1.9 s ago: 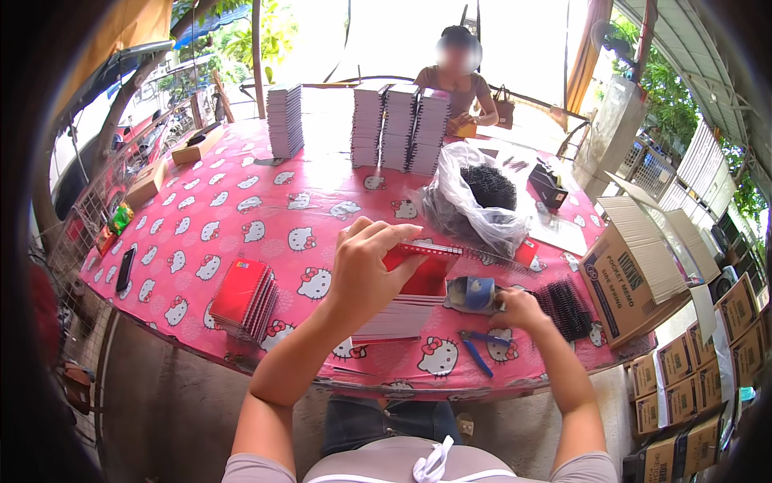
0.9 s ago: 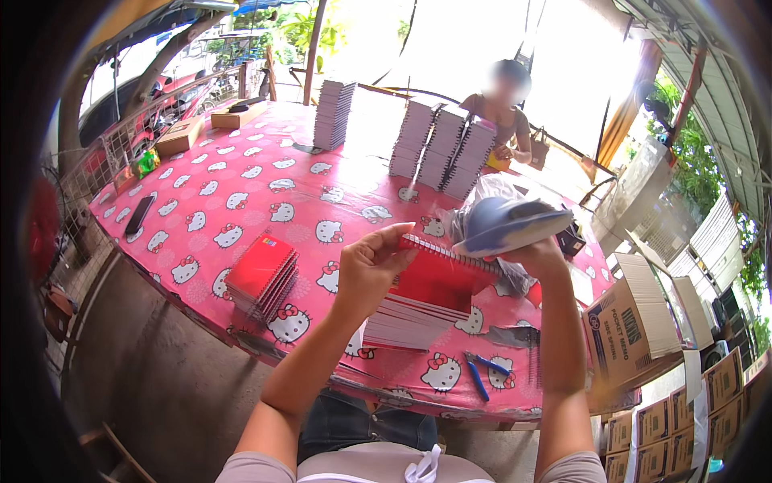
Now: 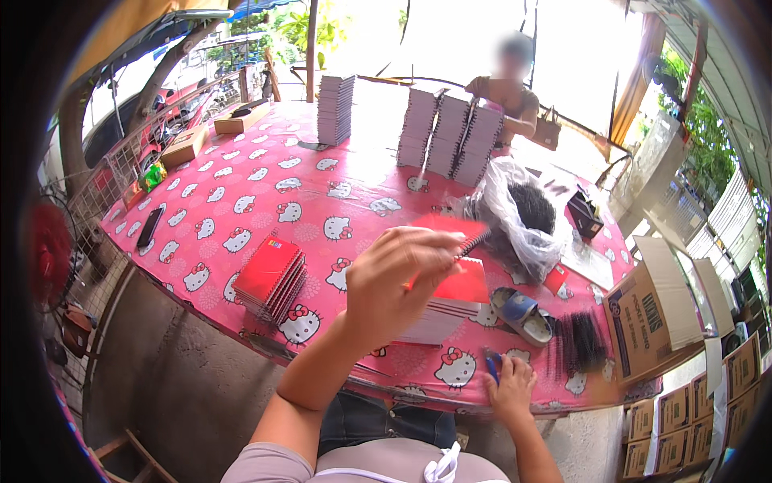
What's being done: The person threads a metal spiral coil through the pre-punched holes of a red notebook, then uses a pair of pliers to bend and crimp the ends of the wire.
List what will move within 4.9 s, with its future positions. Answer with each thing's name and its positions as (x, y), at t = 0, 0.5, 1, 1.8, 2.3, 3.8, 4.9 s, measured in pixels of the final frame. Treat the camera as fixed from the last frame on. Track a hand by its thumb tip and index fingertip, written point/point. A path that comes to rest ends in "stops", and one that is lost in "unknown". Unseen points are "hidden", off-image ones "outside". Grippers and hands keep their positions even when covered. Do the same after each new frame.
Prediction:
blue-handled pliers: (493, 363) (490, 358) (446, 359) (500, 374) stops
red notebook: (442, 245) (432, 275) (432, 281) (270, 266) stops
red notebook: (461, 285) (461, 285) (461, 285) (441, 275) (473, 267) (467, 270) (457, 274)
black spiral coil: (470, 244) (460, 283) (459, 289) hidden hidden hidden hidden
black spiral coil: hidden hidden hidden hidden hidden (567, 312) (486, 263)
left hand: (455, 264)/(457, 251) (439, 315)/(438, 305) (427, 322)/(439, 317) (231, 271)/(226, 273) (374, 249)/(347, 192) (471, 262)/(470, 244) (464, 267)/(460, 246)
right hand: (484, 381)/(508, 357) (478, 371)/(490, 344) (453, 364)/(440, 347) (491, 267)/(488, 269) (502, 265)/(518, 252) (568, 300)/(575, 283) (485, 265)/(494, 259)

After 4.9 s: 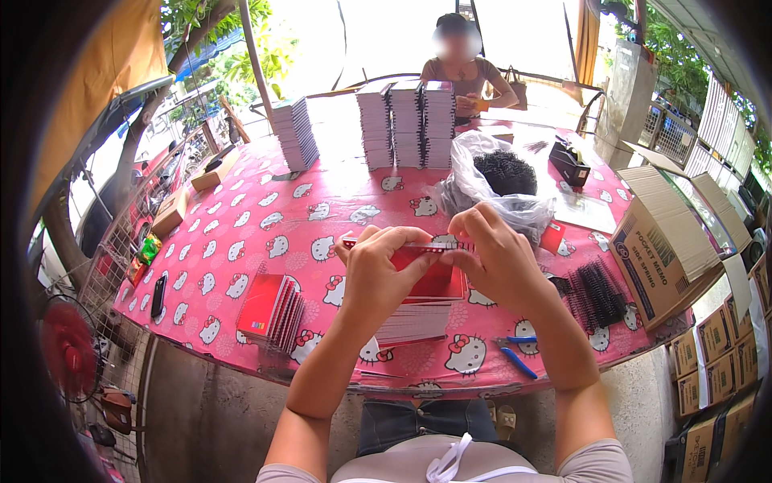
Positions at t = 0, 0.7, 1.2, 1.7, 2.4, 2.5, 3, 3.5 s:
blue and gray slipper: hidden (517, 280) (530, 184) (448, 205) (530, 282) stops
blue-handled pliers: (514, 350) (514, 350) (514, 350) (514, 350) (514, 350) (509, 347) (462, 331) (523, 324)
red notebook: (416, 268) (425, 268) (428, 267) (413, 269) (401, 264) (414, 268) (424, 273) (263, 268)
black spiral coil: (451, 248) (471, 248) (481, 248) (438, 244) (434, 263) (440, 273) (448, 279) (272, 263)
left hand: (432, 256)/(423, 237) (436, 254)/(433, 230) (439, 258)/(423, 224) (380, 246)/(369, 220) (418, 302)/(418, 288) (421, 306)/(421, 291) (438, 310)/(427, 306) (241, 287)/(238, 278)
right hand: (451, 250)/(460, 241) (527, 297)/(540, 284) (498, 224)/(492, 200) (468, 221)/(449, 187) (509, 336)/(526, 309) (507, 348)/(523, 321) (453, 347)/(470, 318) (509, 330)/(520, 312)

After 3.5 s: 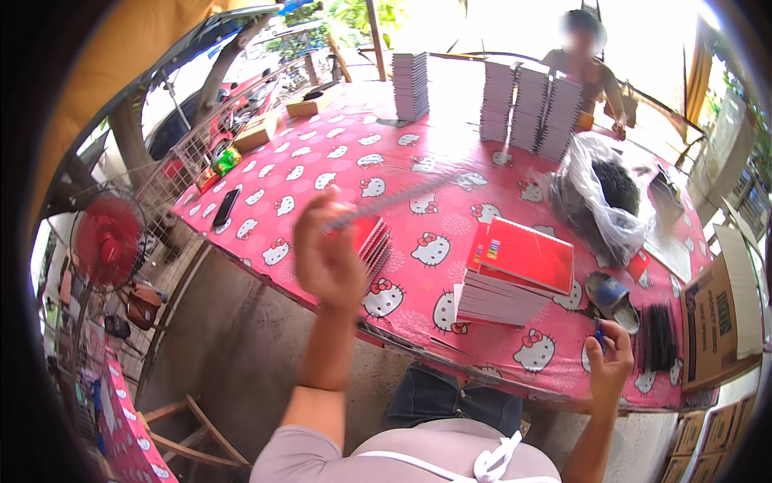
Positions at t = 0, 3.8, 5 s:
blue-handled pliers: (601, 338) (593, 356) (593, 356)
red notebook: (388, 202) (337, 240) (337, 240)
left hand: (350, 216)/(348, 206) outside (541, 234)/(542, 221)
right hand: (586, 340)/(599, 326) (682, 281)/(694, 256) (589, 252)/(608, 231)

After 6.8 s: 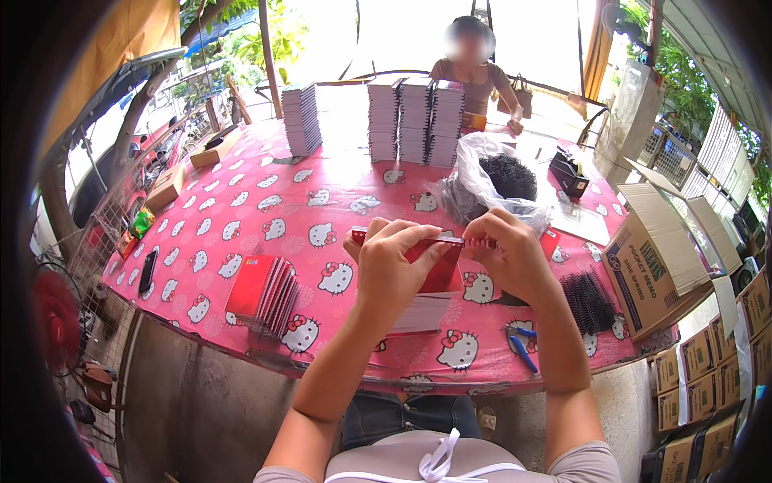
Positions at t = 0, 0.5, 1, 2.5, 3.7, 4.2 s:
blue and gray slipper: (538, 287) (538, 287) (538, 287) (468, 206) (508, 281) (508, 281)
black spiral coil: (484, 244) (452, 240) (446, 241) (458, 236) (409, 224) hidden
left hand: (440, 246)/(435, 227) (438, 247)/(436, 231) (438, 249)/(438, 233) (434, 241)/(421, 212) (398, 238)/(393, 214) (409, 230)/(408, 211)
right hand: (463, 249)/(471, 233) (457, 248)/(462, 229) (445, 243)/(459, 234) (497, 223)/(487, 197) (428, 254)/(435, 216) (422, 255)/(420, 218)

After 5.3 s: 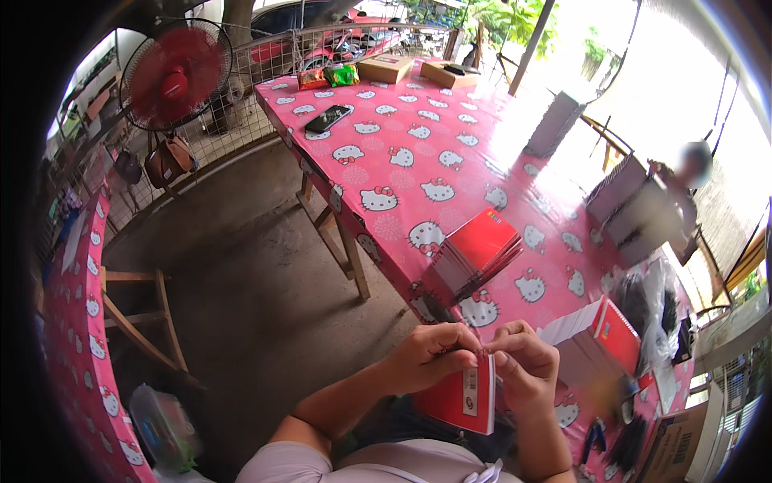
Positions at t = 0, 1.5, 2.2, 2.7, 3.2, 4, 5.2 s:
red notebook: (458, 391) (500, 223) (482, 241) (493, 239) stops
red notebook: (616, 337) (616, 337) (616, 337) (616, 337) (619, 351) (626, 341) (642, 349)
black spiral coil: (489, 351) (481, 212) (470, 219) hidden hidden hidden hidden
left hand: (473, 361)/(476, 355) (453, 230)/(456, 221) (450, 231)/(451, 223) (444, 230)/(440, 217) (586, 297)/(591, 245) (642, 328)/(640, 316) (655, 340)/(657, 334)
right hand: (492, 355)/(491, 351) (506, 230)/(504, 228) (531, 225)/(515, 236) (532, 245)/(544, 240) (633, 356)/(644, 355) (627, 354)/(653, 342) (643, 411)/(648, 401)

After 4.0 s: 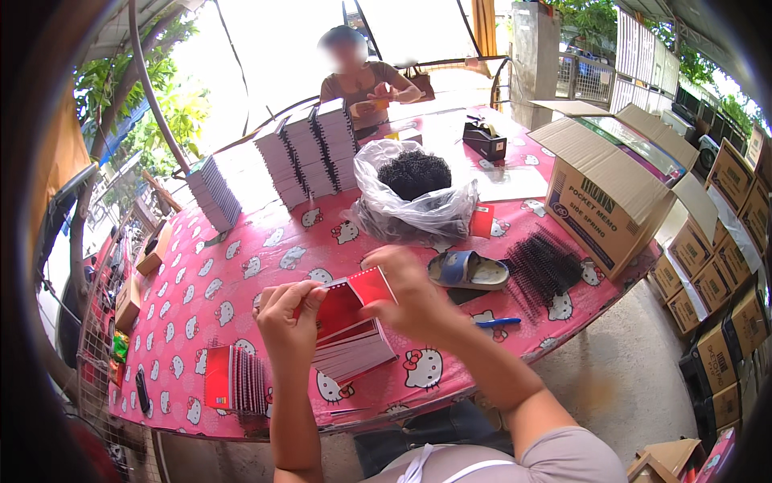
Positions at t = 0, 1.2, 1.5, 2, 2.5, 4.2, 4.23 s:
blue and gray slipper: (468, 270) (468, 270) (468, 270) (468, 270) (468, 270) (431, 217) (406, 223)
black spiral coil: hidden (514, 268) (402, 259) (381, 263) (364, 273) (401, 260) (397, 262)
left hand: (323, 293)/(314, 286) (353, 273)/(348, 267) (352, 278)/(344, 274) (352, 283)/(343, 272) (350, 289)/(344, 274) (348, 292)/(334, 277) (348, 292)/(333, 277)
right hand: (371, 298)/(373, 260) (506, 246)/(499, 236) (394, 268)/(381, 250) (374, 271)/(376, 254) (365, 277)/(371, 263) (423, 256)/(399, 230) (416, 251)/(394, 227)

